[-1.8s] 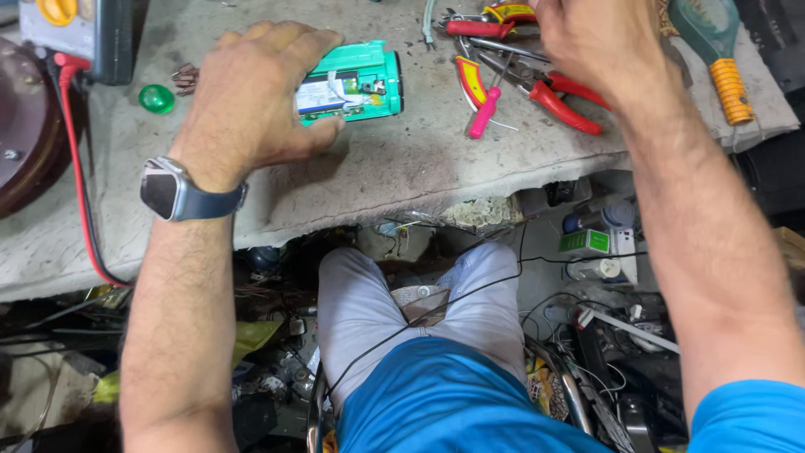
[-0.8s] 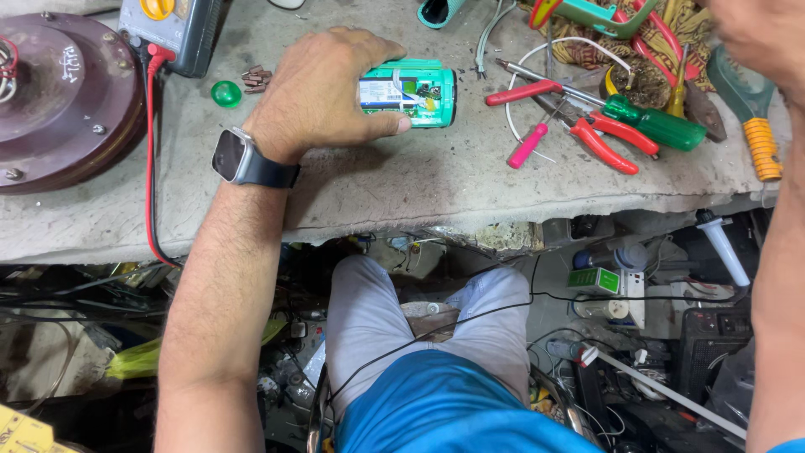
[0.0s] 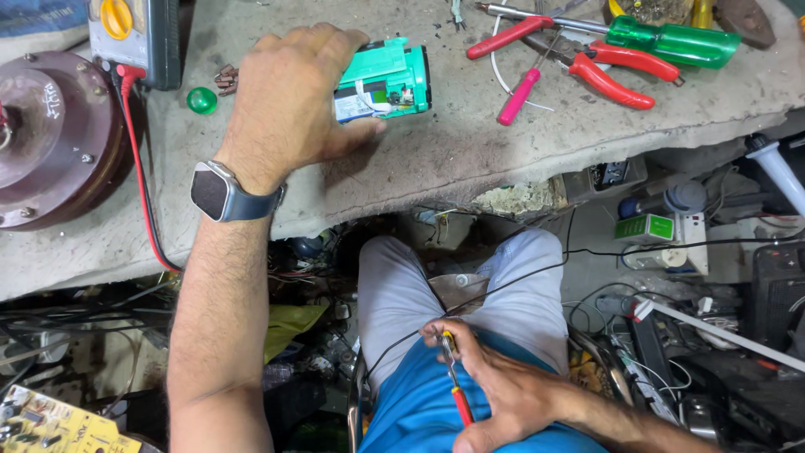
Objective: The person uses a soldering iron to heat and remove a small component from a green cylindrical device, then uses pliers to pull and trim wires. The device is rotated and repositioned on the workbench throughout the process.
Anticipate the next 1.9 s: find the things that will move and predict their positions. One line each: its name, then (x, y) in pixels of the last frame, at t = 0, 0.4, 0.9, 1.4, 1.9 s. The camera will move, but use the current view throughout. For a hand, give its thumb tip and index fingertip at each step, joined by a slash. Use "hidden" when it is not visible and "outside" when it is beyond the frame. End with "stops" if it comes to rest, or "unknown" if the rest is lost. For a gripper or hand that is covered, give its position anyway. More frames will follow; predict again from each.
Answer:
yellow and red handled wire cutters: (455, 377) (542, 213) (491, 142) (484, 130) (494, 120)
left hand: (376, 126)/(358, 41) (384, 125)/(369, 44) (382, 125)/(364, 44) (382, 125)/(362, 40) (399, 101)/(363, 43)
right hand: (462, 447)/(436, 327) (520, 250)/(547, 162) (484, 177)/(501, 97) (483, 168)/(491, 88) (492, 162)/(486, 81)

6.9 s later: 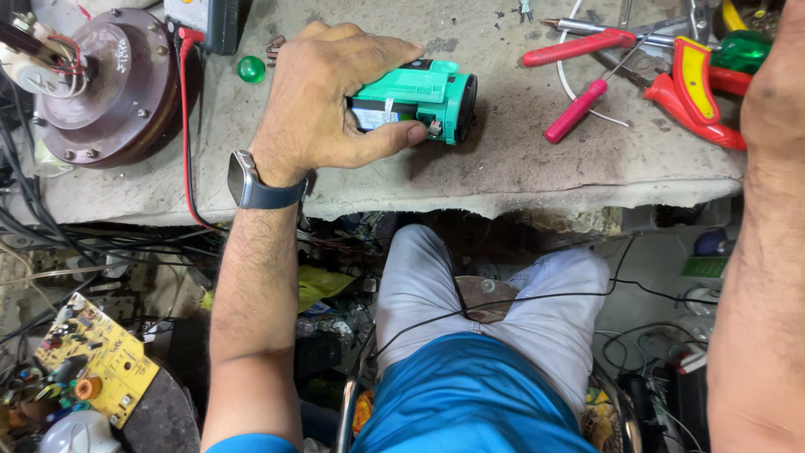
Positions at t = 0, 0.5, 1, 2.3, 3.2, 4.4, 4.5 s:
green cylindrical device: (396, 101) (380, 104) (377, 104) (377, 98) (381, 86) (368, 97) (369, 94)
left hand: (411, 139)/(407, 66) (403, 129)/(402, 58) (398, 133)/(397, 63) (398, 126)/(389, 53) (402, 96)/(377, 72) (383, 108)/(368, 40) (392, 120)/(368, 41)
right hand: (790, 17)/outside outside (645, 118)/(662, 108) (557, 123)/(564, 113) (556, 118)/(566, 113) (562, 98)/(580, 89) (564, 99)/(585, 90)

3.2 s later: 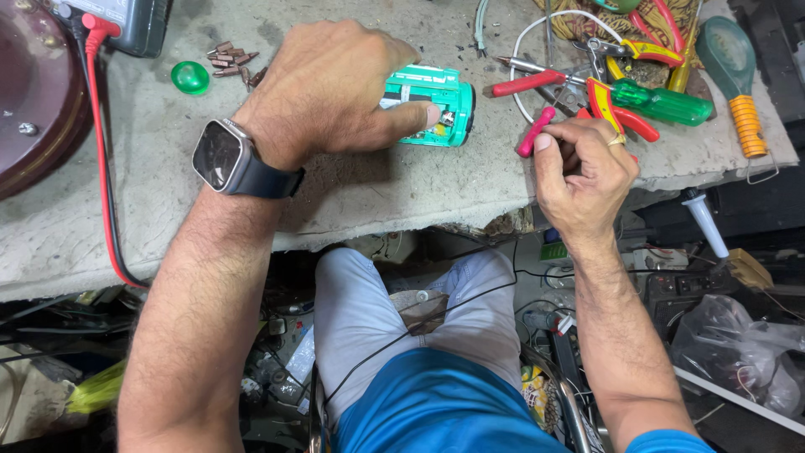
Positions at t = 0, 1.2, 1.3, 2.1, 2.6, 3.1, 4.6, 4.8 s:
green cylindrical device: (396, 103) (387, 113) (387, 111) (403, 126) (398, 110) stops
yellow and red handled wire cutters: (619, 73) (619, 73) (619, 73) (619, 73) (609, 154) (497, 197) (499, 177) (508, 174)
left hand: (425, 113)/(387, 89) (401, 125)/(397, 56) (409, 138)/(395, 58) (382, 158)/(392, 95) (379, 150)/(377, 90) stops
right hand: (543, 136)/(550, 132) (542, 119)/(551, 113) (544, 120)/(554, 114) (594, 151)/(611, 26) (583, 204)/(629, 133) (491, 240)/(502, 163) (487, 224)/(508, 135) (499, 220)/(513, 130)

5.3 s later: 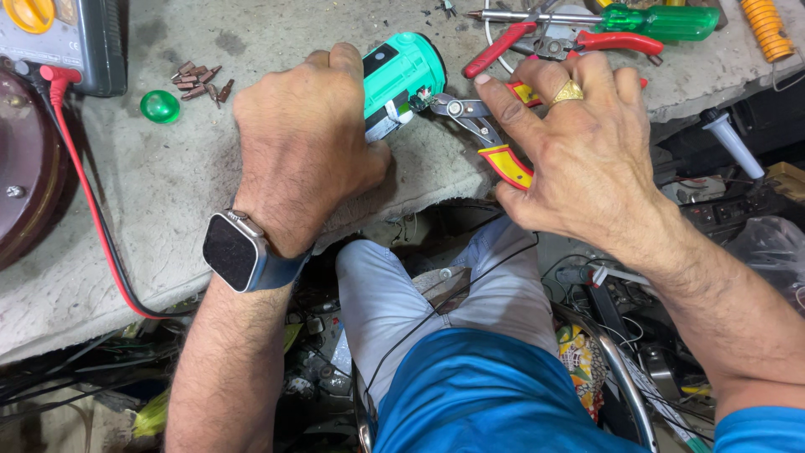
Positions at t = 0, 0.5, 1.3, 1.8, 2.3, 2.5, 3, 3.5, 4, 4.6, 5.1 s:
green cylindrical device: (370, 93) (369, 92) (375, 101) (376, 97) (381, 106) (380, 113) (393, 111) (395, 108) (393, 110) (390, 114) (389, 116)
yellow and red handled wire cutters: (498, 128) (501, 127) (490, 159) (483, 158) (481, 156) (481, 156) (482, 153) (480, 154) (486, 153) (495, 156) (488, 152)
left hand: (361, 135)/(343, 78) (362, 134)/(342, 79) (366, 134)/(352, 81) (385, 141)/(359, 82) (433, 121)/outside (418, 123)/(449, 31) (426, 119)/(466, 36) (428, 118)/(468, 34) (428, 117)/(462, 31) (424, 122)/(460, 31) (420, 123)/(457, 36)
right hand: (500, 177)/(483, 83) (518, 177)/(487, 84) (493, 204)/(493, 121) (477, 203)/(489, 118) (471, 203)/(488, 119) (470, 205)/(489, 121) (477, 202)/(496, 120) (478, 199)/(492, 117) (489, 199)/(496, 128) (494, 201)/(496, 126) (488, 200)/(491, 119)

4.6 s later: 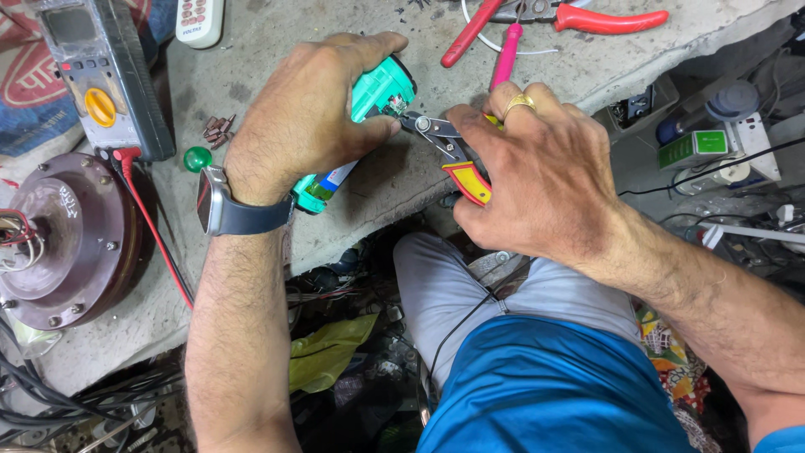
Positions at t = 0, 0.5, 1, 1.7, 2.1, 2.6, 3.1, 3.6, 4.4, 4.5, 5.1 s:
yellow and red handled wire cutters: (467, 150) (461, 146) (456, 145) (484, 132) (474, 134) (475, 127) (458, 110) (469, 112) (475, 120) stops
right hand: (471, 197)/(456, 121) (465, 195)/(455, 113) (455, 196)/(449, 116) (490, 184)/(478, 94) (478, 179)/(460, 98) (479, 167)/(453, 99) (453, 101)/(438, 63) (492, 136)/(438, 69) (489, 168)/(459, 87) (489, 166)/(459, 85) (488, 144)/(455, 92)

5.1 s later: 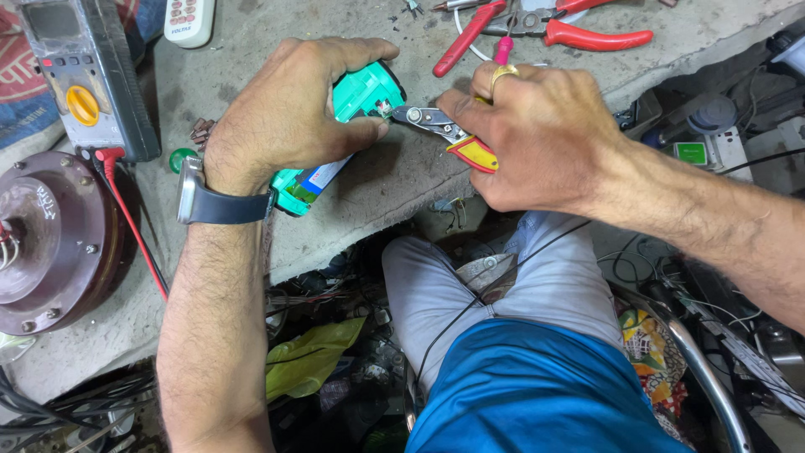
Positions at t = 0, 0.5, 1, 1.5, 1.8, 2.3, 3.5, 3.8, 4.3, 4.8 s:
yellow and red handled wire cutters: (468, 132) (474, 135) (460, 138) (457, 143) (461, 138) (455, 123) (463, 116) (482, 105) (462, 124) (449, 134)
right hand: (477, 156)/(445, 103) (487, 181)/(461, 99) (466, 186)/(446, 106) (469, 180)/(448, 119) (469, 183)/(448, 107) (474, 149)/(431, 86) (487, 139)/(426, 78) (503, 158)/(455, 68) (480, 177)/(443, 85) (460, 186)/(446, 101)

